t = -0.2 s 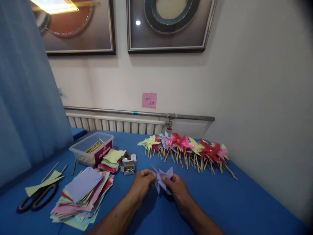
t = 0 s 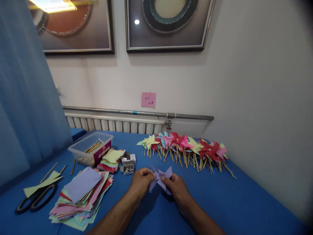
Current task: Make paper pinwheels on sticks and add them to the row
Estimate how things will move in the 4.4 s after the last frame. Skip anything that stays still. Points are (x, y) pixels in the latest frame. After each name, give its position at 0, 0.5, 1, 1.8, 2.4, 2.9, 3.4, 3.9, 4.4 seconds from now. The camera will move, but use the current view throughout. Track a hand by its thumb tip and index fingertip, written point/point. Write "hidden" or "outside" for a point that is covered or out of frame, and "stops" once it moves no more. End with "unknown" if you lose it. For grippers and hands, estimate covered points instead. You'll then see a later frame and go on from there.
lavender paper pinwheel: (160, 179) (160, 179) (160, 177) (158, 179) (159, 189) (158, 187) (157, 187) (155, 176) (158, 176)
left hand: (158, 174)/(155, 177) (158, 171)/(155, 177) (159, 173)/(154, 176) (162, 181)/(154, 180) (156, 180)/(159, 179) (157, 188)/(157, 185) (158, 190)/(157, 184) (155, 176)/(153, 170) (157, 177)/(155, 173)
right hand: (159, 175)/(159, 177) (161, 174)/(158, 175) (160, 175)/(157, 177) (156, 180)/(155, 179) (155, 188)/(153, 189) (157, 186)/(153, 186) (157, 184)/(152, 181) (159, 175)/(157, 171) (158, 174)/(157, 173)

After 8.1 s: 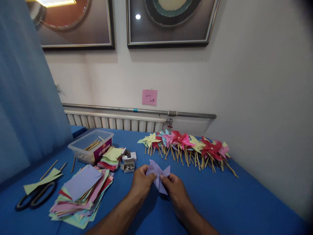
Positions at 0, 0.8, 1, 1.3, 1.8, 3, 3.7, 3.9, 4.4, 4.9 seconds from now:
lavender paper pinwheel: (158, 176) (161, 177) (161, 177) (164, 178) (165, 179) (162, 177) (161, 178) (161, 178) (162, 176) (166, 175)
left hand: (158, 173)/(156, 172) (159, 173)/(156, 172) (155, 169)/(155, 171) (156, 174)/(161, 177) (158, 175)/(161, 178) (160, 172)/(158, 177) (162, 177)/(158, 179) (160, 178)/(158, 179) (153, 167)/(151, 167) (156, 174)/(163, 168)

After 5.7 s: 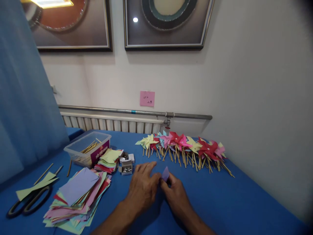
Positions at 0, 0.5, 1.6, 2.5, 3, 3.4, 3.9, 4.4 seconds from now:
lavender paper pinwheel: (164, 175) (160, 177) stops
left hand: (156, 178)/(161, 175) (136, 163)/(137, 166) (123, 167)/(126, 169) (126, 168)/(127, 172) (126, 162)/(127, 167) (126, 161)/(127, 162) (142, 166)/(140, 165) (142, 168)/(142, 166)

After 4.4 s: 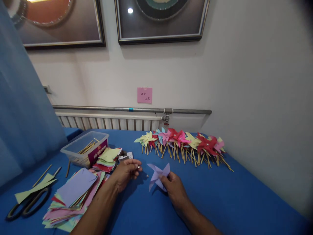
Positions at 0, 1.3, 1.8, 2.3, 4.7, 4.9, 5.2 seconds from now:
lavender paper pinwheel: (159, 176) (165, 169) (165, 170) (165, 170) hidden hidden (161, 173)
left hand: (140, 166)/(140, 164) (158, 186)/(162, 190) (156, 189)/(158, 195) (154, 187)/(160, 193) (158, 196)/(159, 202) (155, 179)/(158, 183) (155, 177)/(157, 180)
right hand: (159, 174)/(156, 172) (165, 167)/(164, 170) stops

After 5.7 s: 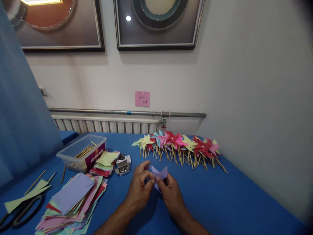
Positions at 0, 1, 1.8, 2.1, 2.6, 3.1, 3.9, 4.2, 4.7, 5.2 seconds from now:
right hand: (156, 175)/(154, 175) (156, 177)/(154, 179) (156, 177)/(155, 179) (155, 177)/(156, 179) (154, 177)/(156, 178) (154, 178)/(156, 179) (154, 178)/(157, 181) (154, 179)/(157, 180) (155, 180)/(156, 182) (154, 180)/(155, 183)

